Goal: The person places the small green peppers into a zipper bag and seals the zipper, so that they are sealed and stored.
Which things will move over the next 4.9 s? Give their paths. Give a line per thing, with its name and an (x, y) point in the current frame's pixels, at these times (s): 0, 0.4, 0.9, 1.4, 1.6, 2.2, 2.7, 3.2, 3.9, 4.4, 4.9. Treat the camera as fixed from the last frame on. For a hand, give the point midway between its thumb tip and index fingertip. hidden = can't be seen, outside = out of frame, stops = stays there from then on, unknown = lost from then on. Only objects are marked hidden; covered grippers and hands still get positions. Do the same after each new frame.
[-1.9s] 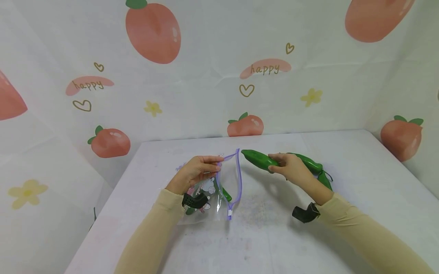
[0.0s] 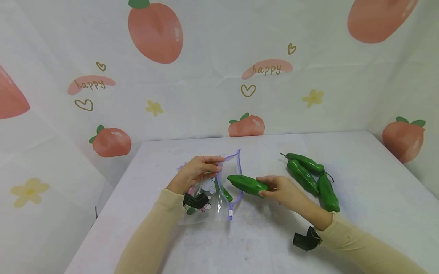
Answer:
green pepper: (248, 184) (244, 192) (242, 192) (234, 188) (231, 186) (225, 186) stops
right hand: (256, 188) (252, 196) (247, 197) (241, 192) (238, 191) (231, 189) (231, 195) (231, 196) (251, 173) (279, 158) (297, 162)

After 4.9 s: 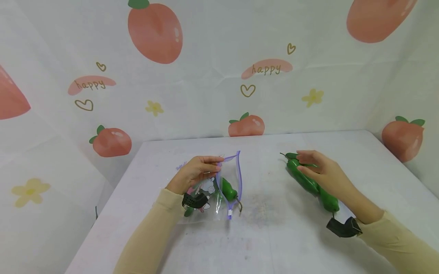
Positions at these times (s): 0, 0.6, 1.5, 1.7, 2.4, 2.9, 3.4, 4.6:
green pepper: (329, 199) (329, 199) (325, 193) (326, 193) (325, 193) (325, 190) (320, 181) (290, 181)
right hand: (297, 161) (309, 176) (321, 188) (324, 190) (325, 191) (327, 189) (321, 182) (288, 182)

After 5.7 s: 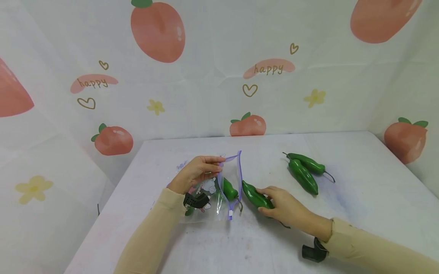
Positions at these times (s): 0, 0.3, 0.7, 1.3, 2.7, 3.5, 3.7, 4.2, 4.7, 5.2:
green pepper: (257, 197) (252, 199) (249, 200) (246, 202) (242, 200) (244, 203) (243, 202) (241, 199) (238, 197) (234, 195)
right hand: (256, 201) (251, 203) (248, 205) (248, 210) (245, 206) (248, 209) (246, 207) (245, 203) (242, 202) (241, 198)

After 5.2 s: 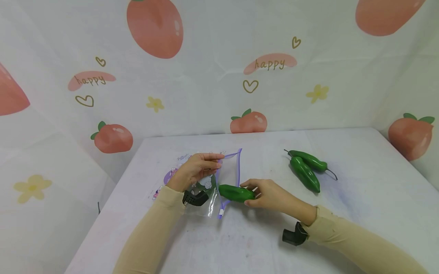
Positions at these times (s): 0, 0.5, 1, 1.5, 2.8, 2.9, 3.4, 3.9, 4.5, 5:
green pepper: (235, 193) (230, 191) (229, 189) (224, 186) (215, 184) stops
right hand: (241, 197) (239, 195) (237, 194) (232, 190) (222, 187) (221, 188) (223, 190) (224, 187) (237, 173) (262, 154)

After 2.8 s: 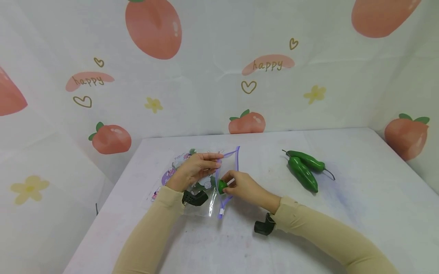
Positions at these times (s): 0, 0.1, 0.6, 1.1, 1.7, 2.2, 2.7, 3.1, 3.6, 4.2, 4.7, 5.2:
right hand: (221, 188) (220, 188) (221, 190) (223, 187) (235, 173) (260, 154) (289, 141) (300, 147) (300, 164) (300, 172) stops

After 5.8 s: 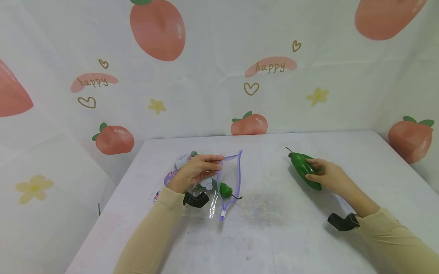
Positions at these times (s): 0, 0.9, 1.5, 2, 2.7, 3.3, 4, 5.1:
green pepper: (305, 171) (296, 174) (287, 180) (279, 189) (267, 196) (260, 202) (249, 202) (239, 199)
right hand: (306, 169) (296, 172) (287, 179) (278, 187) (265, 196) (257, 202) (247, 202) (239, 202)

